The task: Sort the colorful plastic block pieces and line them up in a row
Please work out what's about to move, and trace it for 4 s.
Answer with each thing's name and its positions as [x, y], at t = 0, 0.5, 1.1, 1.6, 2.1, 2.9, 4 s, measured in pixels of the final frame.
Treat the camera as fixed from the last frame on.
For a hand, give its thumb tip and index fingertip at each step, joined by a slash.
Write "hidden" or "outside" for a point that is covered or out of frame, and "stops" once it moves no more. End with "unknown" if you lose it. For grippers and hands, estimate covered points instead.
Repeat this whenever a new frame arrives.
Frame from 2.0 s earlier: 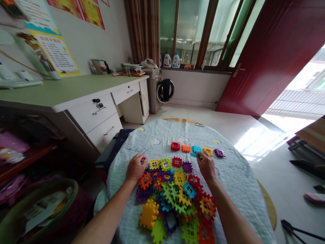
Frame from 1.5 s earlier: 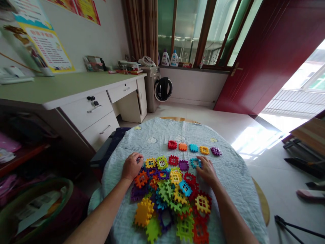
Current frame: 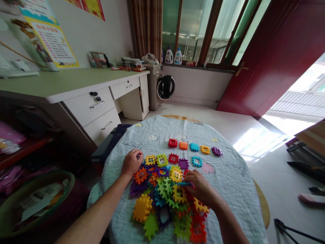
light blue square block piece: [197, 162] [197, 162] [197, 162] [196, 162] [197, 162] [197, 162] [195, 146]
light blue square block piece: [185, 184] [198, 165] [200, 165] [196, 161] [197, 160] [197, 161] [195, 145]
right hand: [187, 185]/[184, 188] [199, 164]/[198, 161] [197, 167]/[201, 161] [199, 167]/[194, 158] [196, 165]/[195, 155] [198, 167]/[195, 156] [196, 150]/[193, 142]

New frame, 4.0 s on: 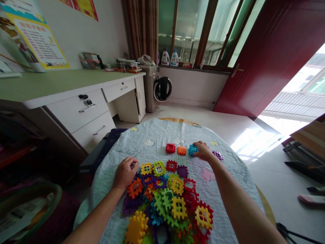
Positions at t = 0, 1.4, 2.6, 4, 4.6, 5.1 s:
right hand: [195, 155]/[192, 146] [194, 173]/[190, 168] [193, 170]/[190, 172] [192, 172]/[190, 172] [193, 172]/[191, 172] [200, 178]/[197, 176]

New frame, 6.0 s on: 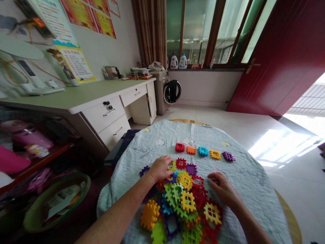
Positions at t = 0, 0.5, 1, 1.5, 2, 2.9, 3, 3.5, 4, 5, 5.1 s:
lime green window block piece: [171, 165] [162, 157] [167, 161] [170, 163] [170, 163] [161, 157] [161, 157] [158, 157] [159, 158] [162, 154] [165, 148]
left hand: [172, 171]/[174, 164] [163, 157]/[163, 159] [167, 162]/[168, 156] [168, 166]/[170, 164] [168, 163]/[169, 163] [159, 160]/[164, 155] [159, 164]/[164, 155] [156, 164]/[162, 156] [155, 164]/[161, 157] [159, 159]/[164, 154] [162, 154]/[166, 149]

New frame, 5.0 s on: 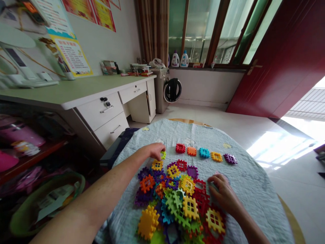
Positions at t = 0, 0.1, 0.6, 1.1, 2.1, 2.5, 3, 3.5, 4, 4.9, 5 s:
lime green window block piece: [162, 155] [166, 148] [170, 147] stops
yellow window block piece: [157, 165] [157, 165] [157, 165] [157, 165] [157, 165] [157, 161] [158, 158] [159, 159] [159, 159] [167, 159] [167, 159]
yellow window block piece: [173, 171] [173, 171] [173, 171] [173, 171] [173, 171] [173, 171] [173, 171] [174, 169] [162, 149] [167, 158] [167, 158]
left hand: [159, 160]/[164, 154] [162, 155]/[166, 149] [168, 154]/[171, 148] [167, 150]/[170, 146] [155, 169]/[159, 162] [157, 164]/[159, 164] [156, 159]/[159, 153] [178, 176]/[172, 168] [163, 157]/[166, 147] [166, 164]/[170, 155] [166, 166]/[170, 152]

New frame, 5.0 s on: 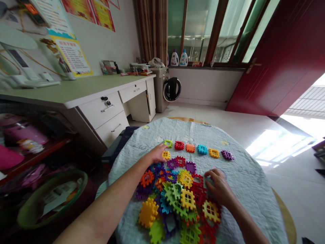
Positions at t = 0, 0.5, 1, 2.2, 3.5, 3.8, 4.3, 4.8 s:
yellow window block piece: [166, 156] [165, 156] [165, 156] [215, 146] [214, 153] stops
yellow window block piece: [166, 155] [165, 154] [165, 154] [215, 144] [214, 151] stops
left hand: [165, 162]/[169, 149] [149, 154]/[150, 151] [148, 155]/[150, 153] [147, 155]/[149, 153] [147, 155]/[149, 153] [147, 155]/[149, 153] [146, 153]/[147, 153] [160, 179]/[161, 171]
right hand: [208, 180]/[204, 178] [207, 179]/[205, 177] [170, 160]/[167, 152] [212, 149]/[213, 143] [212, 182]/[208, 174] [209, 184]/[207, 180] stops

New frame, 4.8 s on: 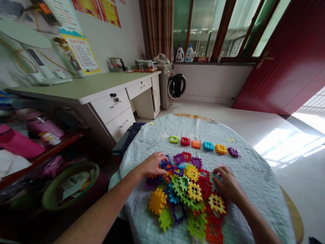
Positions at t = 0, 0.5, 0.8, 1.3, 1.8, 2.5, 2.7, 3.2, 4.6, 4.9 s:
dark purple frame block piece: [166, 160] [166, 156] [167, 156] [167, 155] [166, 155] [161, 145] [161, 145] [165, 135] stops
left hand: [167, 172]/[168, 164] [166, 162]/[165, 162] [165, 160]/[165, 158] [166, 159]/[166, 155] [166, 161]/[166, 154] [160, 150]/[163, 142] [159, 151]/[161, 144] [162, 140]/[165, 136] [159, 143]/[160, 132] [154, 153]/[153, 147]

